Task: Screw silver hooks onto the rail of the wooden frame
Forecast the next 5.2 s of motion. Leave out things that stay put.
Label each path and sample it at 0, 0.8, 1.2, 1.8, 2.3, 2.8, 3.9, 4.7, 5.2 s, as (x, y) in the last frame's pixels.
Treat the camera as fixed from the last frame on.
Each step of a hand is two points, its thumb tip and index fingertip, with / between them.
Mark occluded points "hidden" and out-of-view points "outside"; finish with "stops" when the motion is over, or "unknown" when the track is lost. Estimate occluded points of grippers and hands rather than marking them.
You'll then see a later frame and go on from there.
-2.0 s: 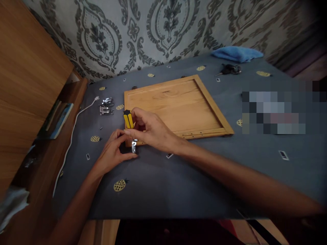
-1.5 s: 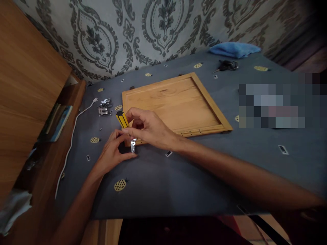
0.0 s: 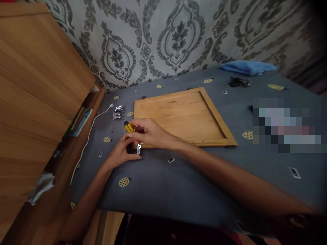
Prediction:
yellow and black screwdriver: (130, 130) (144, 126) (143, 128) (143, 127) (144, 126) (144, 128) (139, 127) (135, 127) (130, 126)
left hand: (142, 154)/(139, 143) (143, 156)/(140, 144) (143, 155)/(139, 144) (134, 158)/(137, 148) (135, 157)/(141, 145) stops
right hand: (127, 136)/(131, 136) (138, 128)/(146, 128) (137, 131)/(143, 131) (136, 131)/(142, 131) (137, 130)/(143, 131) (136, 132)/(144, 133) (132, 130)/(139, 130) (129, 131)/(136, 131) (127, 131)/(132, 131)

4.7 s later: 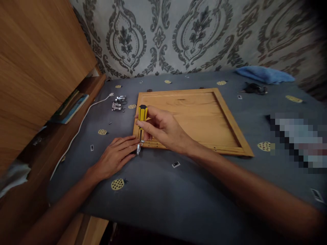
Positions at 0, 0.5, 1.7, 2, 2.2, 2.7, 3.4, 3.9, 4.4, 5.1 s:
yellow and black screwdriver: (142, 119) (136, 117) (136, 121) (143, 112) (141, 115) (139, 118) (139, 120) (138, 121) (141, 117) (138, 120)
right hand: (135, 123)/(142, 125) (131, 123)/(138, 124) (129, 127)/(143, 126) (128, 116)/(147, 116) (128, 119)/(147, 119) (129, 122)/(144, 122) (130, 126)/(139, 121) (129, 126)/(141, 124) (130, 122)/(142, 122) (133, 126)/(144, 127)

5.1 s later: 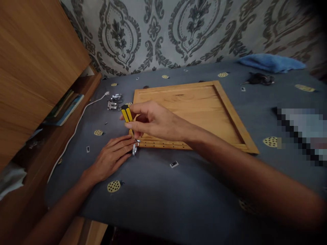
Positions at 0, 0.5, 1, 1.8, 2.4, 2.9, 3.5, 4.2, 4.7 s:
right hand: (123, 127)/(135, 127) (125, 130)/(135, 128) (123, 129)/(137, 125) (121, 124)/(137, 123) (116, 129)/(138, 127) (124, 130)/(128, 129) (116, 123)/(136, 120) (120, 127)/(135, 124) (121, 123)/(136, 122)

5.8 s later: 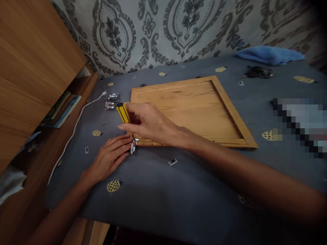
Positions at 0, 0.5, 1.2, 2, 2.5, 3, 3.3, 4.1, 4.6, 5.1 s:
yellow and black screwdriver: (125, 118) (125, 120) (125, 118) (123, 121) (125, 116) (126, 118) (127, 119) (130, 109) (127, 118) (127, 118)
left hand: (129, 153)/(137, 143) (129, 153)/(137, 143) (129, 153)/(137, 143) (128, 152)/(137, 144) (129, 153)/(137, 143) (129, 153)/(137, 144) (128, 153)/(138, 143) (128, 152)/(137, 143) (128, 153)/(137, 144) (131, 153)/(132, 138)
right hand: (119, 125)/(131, 123) (118, 128)/(133, 127) (116, 124)/(131, 124) (118, 130)/(133, 127) (116, 123)/(131, 123) (118, 124)/(132, 124) (118, 127)/(129, 126) (118, 113)/(134, 115) (119, 122)/(134, 122) (119, 123)/(134, 123)

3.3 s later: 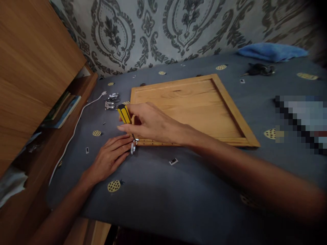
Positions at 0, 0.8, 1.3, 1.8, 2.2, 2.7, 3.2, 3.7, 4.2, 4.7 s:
yellow and black screwdriver: (127, 119) (130, 108) (127, 117) (127, 118) (127, 116) (127, 116) (128, 113) (126, 117) (122, 129) (125, 121)
left hand: (129, 153)/(138, 143) (129, 152)/(137, 143) (129, 153)/(137, 144) (132, 153)/(132, 138) (137, 160)/(137, 138) (136, 153)/(136, 139) stops
right hand: (118, 127)/(129, 126) (118, 113)/(134, 115) (119, 122)/(134, 122) (119, 123)/(134, 123) (119, 121)/(132, 122) (120, 121)/(133, 121) (117, 118)/(133, 119) (118, 123)/(134, 123) (119, 137)/(131, 136) (115, 129)/(134, 124)

